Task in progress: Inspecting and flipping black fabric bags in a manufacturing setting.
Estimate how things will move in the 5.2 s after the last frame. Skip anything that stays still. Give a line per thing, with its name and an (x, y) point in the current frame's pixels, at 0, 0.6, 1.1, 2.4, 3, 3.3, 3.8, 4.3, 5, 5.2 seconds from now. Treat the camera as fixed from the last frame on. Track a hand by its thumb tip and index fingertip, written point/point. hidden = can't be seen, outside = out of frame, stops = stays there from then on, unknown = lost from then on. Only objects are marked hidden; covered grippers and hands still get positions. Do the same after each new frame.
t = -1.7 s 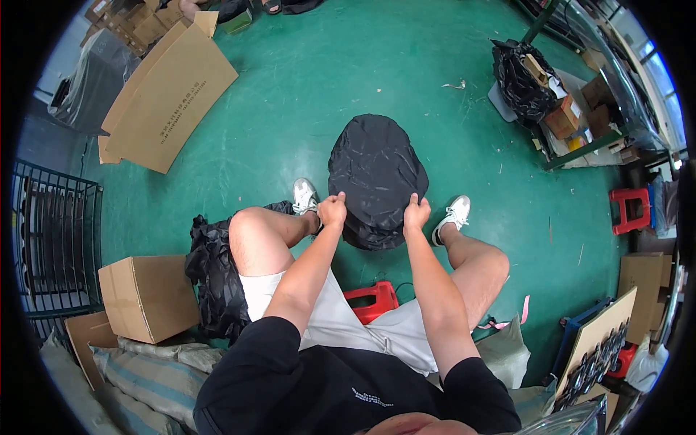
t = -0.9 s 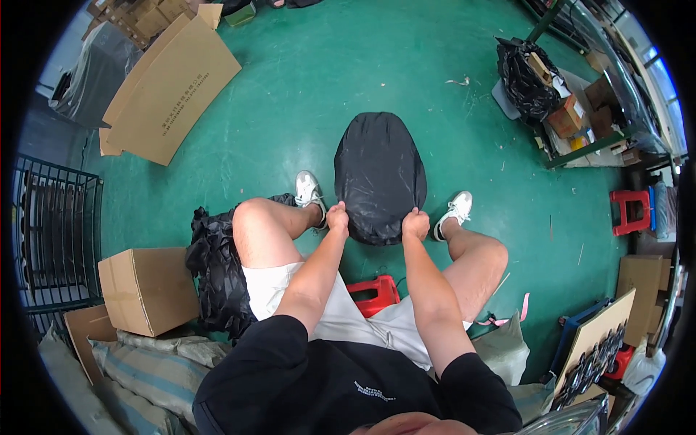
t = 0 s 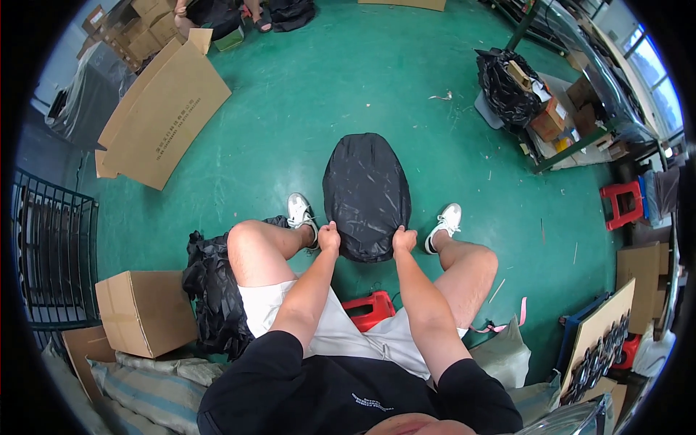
black fabric bag: hidden hidden hidden hidden (242, 295) (237, 300) (222, 302) (196, 268) hidden hidden
black fabric bag: hidden hidden hidden hidden hidden hidden hidden hidden (296, 334) (288, 316)
left hand: (333, 221)/(334, 229) (360, 174)/(345, 152) (356, 201)/(334, 183) (252, 299)/(243, 293) (253, 300)/(247, 297) (231, 305)/(231, 301) (192, 295)/(191, 293) (152, 249)/(153, 247) (299, 319)/(298, 320) (276, 310)/(275, 312)
right hand: (401, 225)/(405, 232) (400, 230)/(407, 235) (402, 230)/(409, 233) (469, 233)/(469, 234) (470, 228)/(470, 229) (469, 227)/(469, 229) (464, 226)/(464, 227) (473, 226)/(472, 229) (475, 220)/(476, 223) (472, 218)/(470, 221)

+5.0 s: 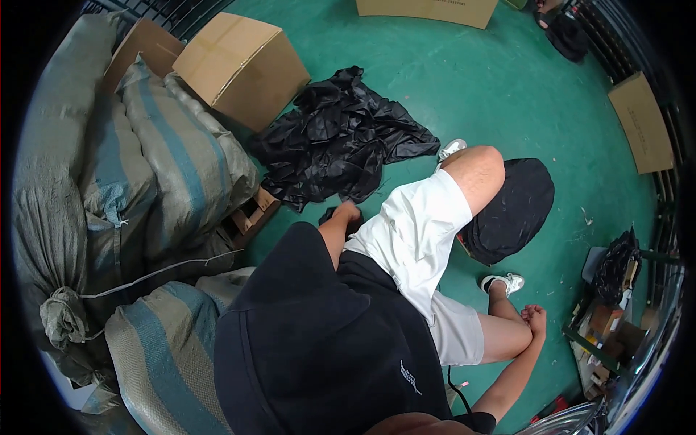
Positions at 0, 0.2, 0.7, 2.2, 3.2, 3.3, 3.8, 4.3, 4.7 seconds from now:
black fabric bag: (339, 219) (356, 202) (473, 27) (581, 202) (571, 223) (570, 225) (575, 207) (552, 206) (549, 210)
left hand: (357, 213)/(352, 213) (355, 188)/(350, 189) (492, 63)/(487, 60) (593, 171)/(594, 148) (569, 230)/(587, 217) (570, 222)/(584, 216) (586, 193)/(591, 194) outside/(507, 428) outside/(491, 422)
right hand: (529, 305)/(526, 307) (529, 302)/(527, 302) (529, 295)/(526, 295) (581, 239)/(582, 235) (567, 229)/(572, 221) (567, 224)/(571, 220) (568, 223)/(573, 225) (562, 221)/(570, 220) (558, 224)/(566, 223)

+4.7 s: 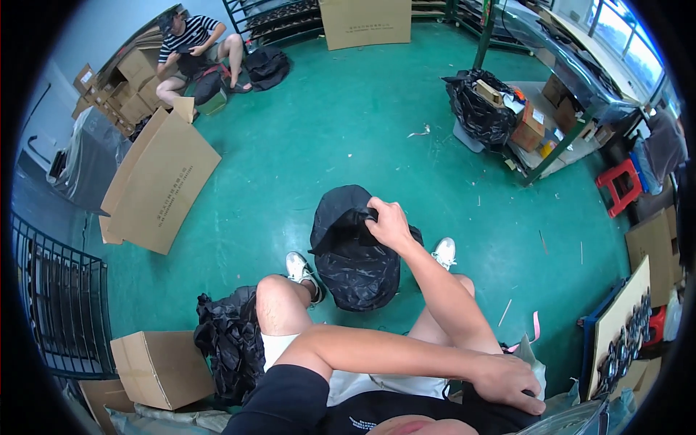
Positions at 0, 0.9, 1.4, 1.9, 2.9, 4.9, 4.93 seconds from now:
black fabric bag: (350, 228) (371, 241) (369, 240) (369, 241) (361, 240) (406, 196) (405, 193)
left hand: (542, 406)/(518, 398) (552, 395)/(533, 385) (556, 402)/(538, 398) (554, 401)/(549, 384) (546, 399)/(541, 393) (393, 247)/(381, 235) (397, 252)/(384, 236)
right hand: (370, 219)/(373, 208) (381, 219)/(383, 211) (377, 220)/(379, 212) (377, 221)/(379, 212) (371, 223)/(374, 212) (412, 183)/(423, 168) (407, 183)/(419, 166)

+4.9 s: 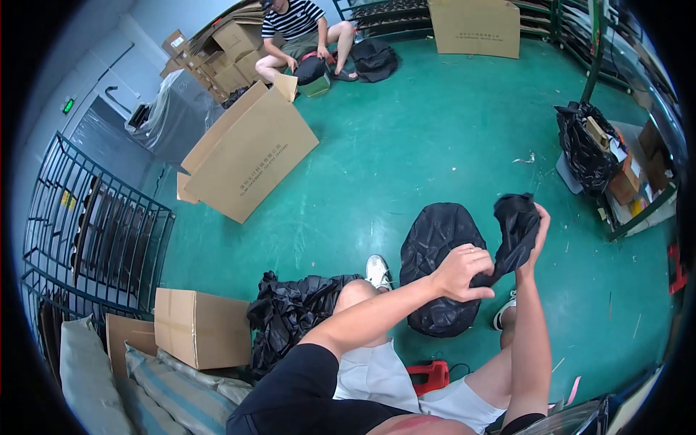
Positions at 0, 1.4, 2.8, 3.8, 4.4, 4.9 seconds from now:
black fabric bag: (515, 233) (503, 256) (490, 257) (488, 275) (490, 263) (502, 267)
left hand: (493, 293)/(485, 273) (462, 226)/(462, 221) (427, 196)/(451, 207) (460, 214)/(465, 228) (436, 193)/(444, 209) (450, 212)/(466, 247)
right hand: (519, 221)/(533, 206) (511, 249)/(505, 230) (508, 230)/(496, 210) (524, 239)/(507, 221) (523, 248)/(505, 235) (523, 243)/(503, 234)

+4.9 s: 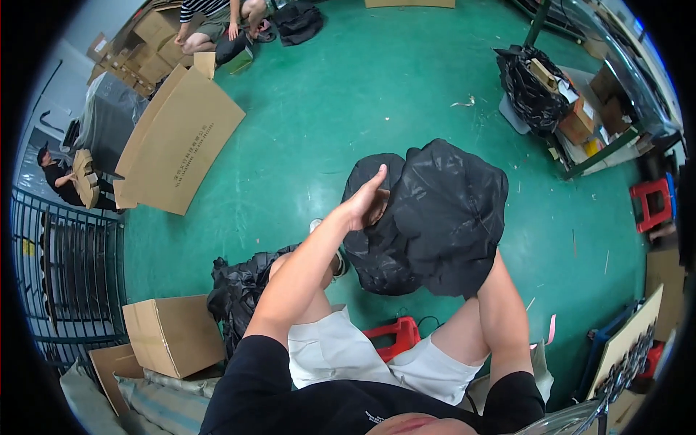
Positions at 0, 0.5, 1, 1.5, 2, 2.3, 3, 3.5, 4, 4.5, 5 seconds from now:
black fabric bag: (449, 215) (396, 181) (429, 184) (412, 228) (413, 225) (413, 214) (419, 186) (417, 180) (402, 174) (407, 188) (418, 165)
left hand: (382, 163)/(406, 198) (331, 143)/(333, 135) (369, 158)/(360, 160) (396, 181)/(412, 199) (368, 212)/(395, 210) (349, 190)/(368, 202) (335, 148)/(382, 165) (359, 157)/(378, 154) (328, 146)/(352, 140) (348, 165)/(367, 157) (370, 162)/(369, 132)
right hand: (469, 188)/(445, 181) (487, 165)/(435, 163) (454, 180)/(444, 161) (450, 232)/(423, 215) (471, 208)/(445, 195) (483, 201)/(450, 180) (497, 180)/(481, 159) (483, 168)/(468, 155) (468, 178)/(459, 150) (469, 173)/(467, 153) (489, 174)/(468, 152)

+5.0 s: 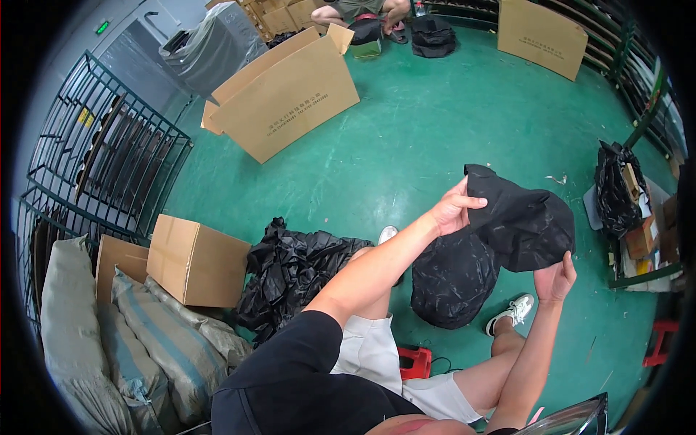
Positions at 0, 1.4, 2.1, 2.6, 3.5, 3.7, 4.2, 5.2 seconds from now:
black fabric bag: (520, 222) (508, 225) (505, 228) (511, 231) (467, 236) (466, 237) (461, 249) (460, 254)
left hand: (485, 202)/(490, 175) (482, 202)/(478, 175) (485, 203)/(482, 174) (474, 195)/(470, 192) (440, 240)/(427, 231) (434, 247)/(421, 239) (428, 265)/(413, 256) (424, 271)/(407, 261)
right hand: (568, 254)/(560, 228) (546, 240)/(550, 227) (550, 239)/(545, 236) (556, 233)/(550, 231) (488, 264)/(489, 265) (486, 270)/(487, 272) (479, 285)/(482, 289) (475, 296)/(474, 296)

